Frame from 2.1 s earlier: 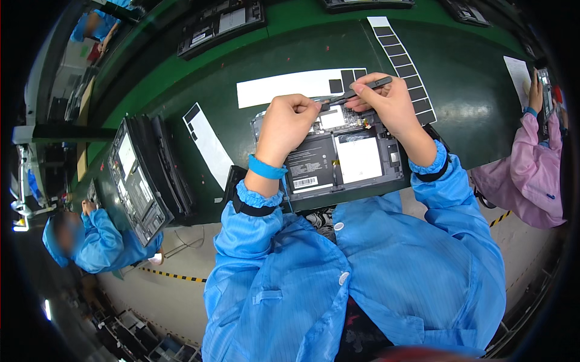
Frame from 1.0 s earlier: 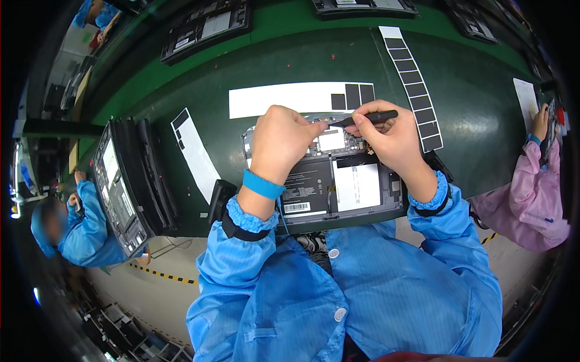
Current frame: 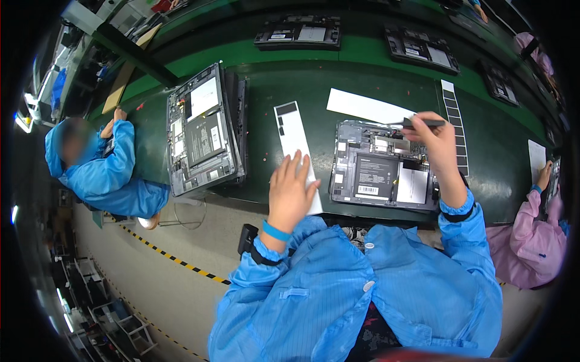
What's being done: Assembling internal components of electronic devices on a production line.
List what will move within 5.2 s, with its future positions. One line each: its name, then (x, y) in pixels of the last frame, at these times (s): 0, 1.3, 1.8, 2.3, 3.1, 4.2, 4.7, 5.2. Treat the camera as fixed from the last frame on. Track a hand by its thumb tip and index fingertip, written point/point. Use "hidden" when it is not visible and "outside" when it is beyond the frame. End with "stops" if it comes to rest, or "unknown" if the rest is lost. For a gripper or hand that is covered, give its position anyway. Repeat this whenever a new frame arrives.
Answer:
black tweezers: (417, 124) (330, 102) (404, 138) (405, 141) (393, 126) (314, 114) stops
white backing strip with small black stickers: (296, 154) (310, 166) (300, 162) (300, 162) (300, 162) (308, 178) stops
left hand: (315, 180)/(305, 156) (308, 144)/(280, 115) (363, 174)/(366, 153) (362, 175)/(365, 155) (348, 153)/(341, 127) (320, 162)/(293, 127) (318, 156)/(292, 126) (307, 147)/(291, 125)
right hand: (414, 118)/(411, 118) (320, 99)/(320, 100) (398, 132)/(395, 131) (399, 135)/(395, 133) (381, 120)/(377, 120) (308, 111)/(311, 113) (306, 115)/(306, 112) (306, 110)/(311, 110)

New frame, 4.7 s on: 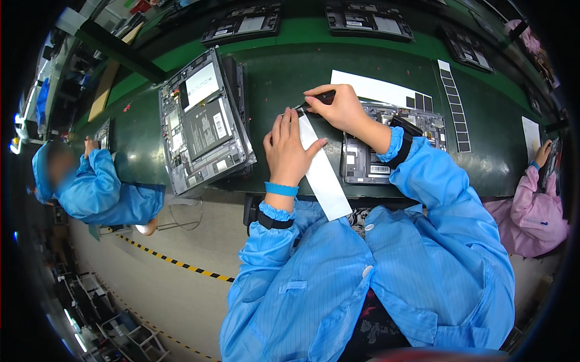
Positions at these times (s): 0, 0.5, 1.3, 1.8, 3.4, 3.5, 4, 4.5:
black tweezers: (317, 99) (318, 94) (320, 97) (318, 99) (443, 119) (446, 119) stops
left hand: (323, 140)/(293, 111) (310, 132)/(292, 110) (312, 132)/(292, 109) (313, 132)/(292, 108) (411, 158)/(415, 133) (418, 162)/(423, 135) (420, 171)/(426, 153) (424, 174)/(425, 156)
right hand: (309, 99)/(308, 96) (309, 94)/(312, 94) (310, 99)/(308, 95) (309, 101)/(312, 99) (442, 113)/(436, 112) (444, 112)/(438, 111) (441, 119)/(436, 118) (441, 119)/(436, 117)

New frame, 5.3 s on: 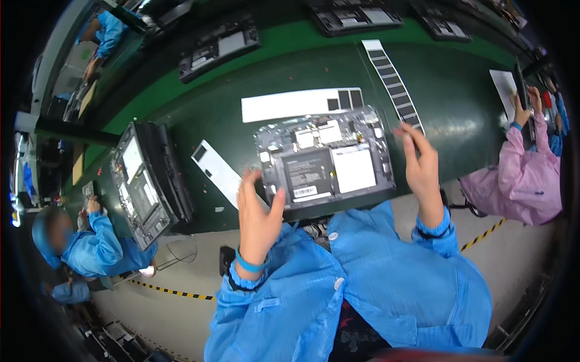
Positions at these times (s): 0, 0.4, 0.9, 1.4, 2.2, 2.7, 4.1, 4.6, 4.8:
open laptop chassis with battery: (324, 159) (304, 127) (144, 71) (118, 108) stops
open laptop chassis with battery: (219, 50) (219, 50) (219, 50) (197, 54) (269, 30) (366, 157) (324, 155) stops
wide white backing strip with black square stickers: (302, 103) (302, 103) (302, 103) (302, 103) (302, 103) (309, 102) (288, 54) (310, 80) (308, 85)
left hand: (290, 192)/(275, 172) (260, 195)/(249, 165) (266, 189)/(241, 170) (266, 188)/(242, 169) (258, 187)/(237, 159) (323, 104)/(316, 76) (249, 76)/(261, 70) (258, 105)/(251, 108) (268, 106)/(262, 100)
right hand: (401, 134)/(398, 119) (386, 118)/(390, 96) (174, 44)/(182, 31) (232, 26)/(244, 11) outside (419, 157)/(423, 140) (325, 57)/(317, 64) (338, 62)/(340, 44) (340, 63)/(342, 50)

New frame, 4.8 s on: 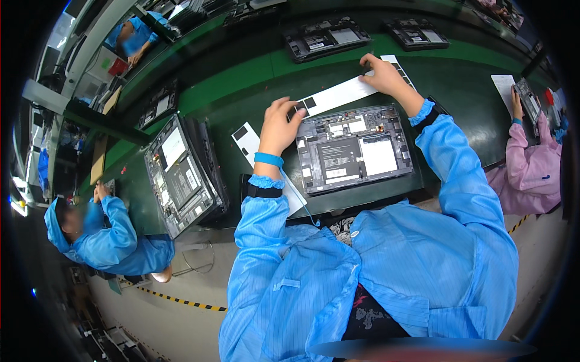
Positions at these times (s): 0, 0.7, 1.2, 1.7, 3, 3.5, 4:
black tweezers: hidden (334, 85) (333, 85) (335, 85) (379, 107) (379, 108) (375, 111)
left hand: (302, 111)/(296, 107) (335, 121)/(313, 104) (336, 122)/(315, 105) (333, 119)/(315, 106) (347, 122)/(339, 124) stops
right hand: (362, 76)/(363, 64) (326, 85)/(329, 87) (324, 88)/(325, 89) (326, 84)/(329, 89) (372, 106)/(369, 106) (370, 107)/(367, 108) (367, 110)/(365, 111)

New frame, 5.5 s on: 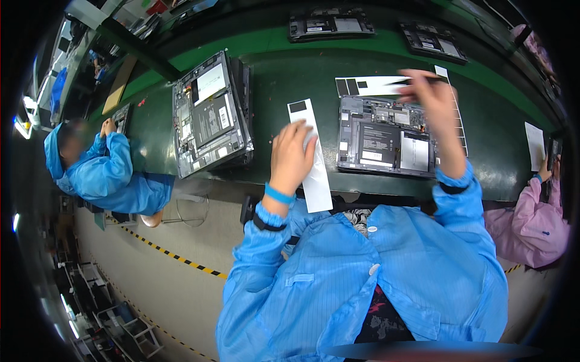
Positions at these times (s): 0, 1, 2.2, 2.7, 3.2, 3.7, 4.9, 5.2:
black tweezers: (417, 81) (322, 91) (406, 105) (403, 106) (406, 98) (306, 76) (451, 117) (445, 120)
left hand: (315, 141)/(310, 126) (320, 122)/(300, 103) (366, 142)/(367, 126) (372, 145)/(371, 126) (385, 148)/(378, 117) (316, 112)/(288, 93) (393, 138)/(394, 126) (421, 160)/(426, 139)
right hand: (412, 73)/(402, 72) (317, 91)/(319, 90) (401, 101)/(395, 101) (399, 102)/(394, 102) (403, 95)/(397, 92) (299, 75)/(302, 80) (448, 110)/(444, 109) (442, 114)/(435, 112)

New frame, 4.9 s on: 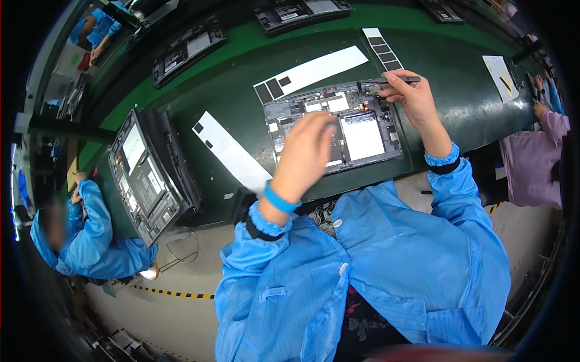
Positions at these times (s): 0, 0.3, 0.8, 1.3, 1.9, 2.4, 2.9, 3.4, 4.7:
open laptop chassis with battery: (333, 129) (333, 129) (333, 129) (333, 129) (333, 129) (284, 65) (116, 79) (101, 114) (101, 114)
open laptop chassis with battery: (188, 52) (188, 52) (188, 52) (188, 52) (188, 52) (188, 52) (188, 52) (144, 77) (319, 78)
left hand: (332, 132)/(329, 117) (374, 140)/(373, 115) (370, 140)/(372, 130) (378, 143)/(379, 118) (297, 164)/(276, 141) (267, 177)/(246, 148) (275, 173)/(258, 153) (283, 173)/(264, 154) (242, 174)/(239, 158)
right hand: (389, 75)/(384, 74) (384, 80)/(376, 80) (383, 84)/(378, 83) (382, 85)/(377, 82) (401, 109)/(398, 99) (382, 48)/(381, 29) (140, 48)/(142, 38) (159, 45)/(165, 34) (382, 59)/(376, 45)

